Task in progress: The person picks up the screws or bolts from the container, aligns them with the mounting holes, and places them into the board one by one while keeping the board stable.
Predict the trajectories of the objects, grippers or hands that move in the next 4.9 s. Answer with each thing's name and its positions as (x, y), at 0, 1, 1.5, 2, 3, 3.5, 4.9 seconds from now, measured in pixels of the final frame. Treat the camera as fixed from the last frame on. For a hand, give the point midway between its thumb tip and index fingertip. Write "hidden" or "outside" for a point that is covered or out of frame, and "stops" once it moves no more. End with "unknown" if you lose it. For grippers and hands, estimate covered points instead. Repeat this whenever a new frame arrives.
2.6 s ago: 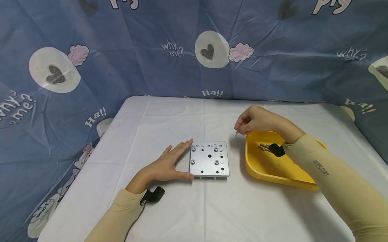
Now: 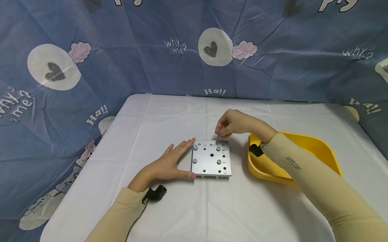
small silver screw: (217, 138) (211, 139) (211, 140) (211, 141) stops
right hand: (215, 135) (208, 135) (208, 137) stops

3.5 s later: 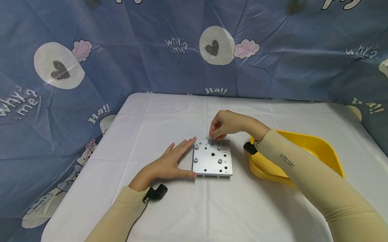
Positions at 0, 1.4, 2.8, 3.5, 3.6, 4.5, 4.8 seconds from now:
right hand: (208, 138) (209, 139) (226, 136) (240, 138) (241, 138) (246, 136) (250, 137)

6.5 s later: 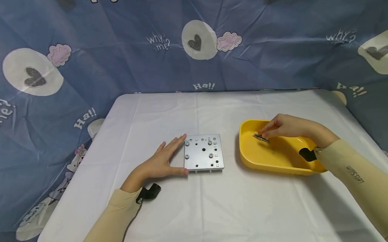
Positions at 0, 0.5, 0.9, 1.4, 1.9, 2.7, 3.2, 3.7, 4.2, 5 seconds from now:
right hand: (257, 135) (257, 137) (260, 138) (266, 140) (264, 143) (273, 144) (274, 145) (274, 146) (273, 145) (268, 143)

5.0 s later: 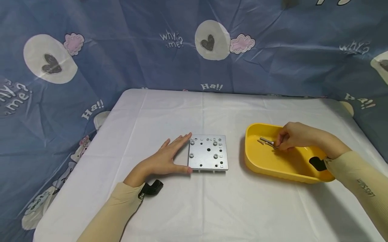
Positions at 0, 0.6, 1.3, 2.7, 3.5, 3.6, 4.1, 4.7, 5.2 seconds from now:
small silver screw: (275, 148) (267, 136) (256, 127) (232, 126) (221, 131) (219, 133) (212, 138) (209, 141) (205, 141)
right hand: (274, 148) (263, 135) (252, 126) (229, 124) (219, 129) (217, 130) (210, 136) (207, 139) (203, 140)

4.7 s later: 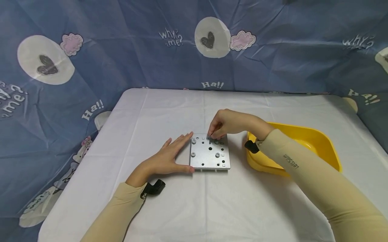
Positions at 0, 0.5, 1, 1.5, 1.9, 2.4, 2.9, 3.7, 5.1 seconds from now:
small silver screw: (210, 140) (206, 140) (203, 140) stops
right hand: (208, 138) (204, 138) (202, 138) (200, 139) (199, 139) (200, 140) (204, 139) (215, 135) (245, 131)

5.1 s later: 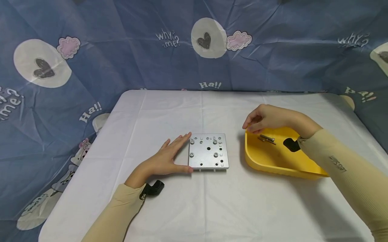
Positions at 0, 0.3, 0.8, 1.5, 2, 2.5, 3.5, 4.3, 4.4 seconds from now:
right hand: (242, 131) (244, 131) (252, 133) (259, 141) (258, 142) (258, 144) stops

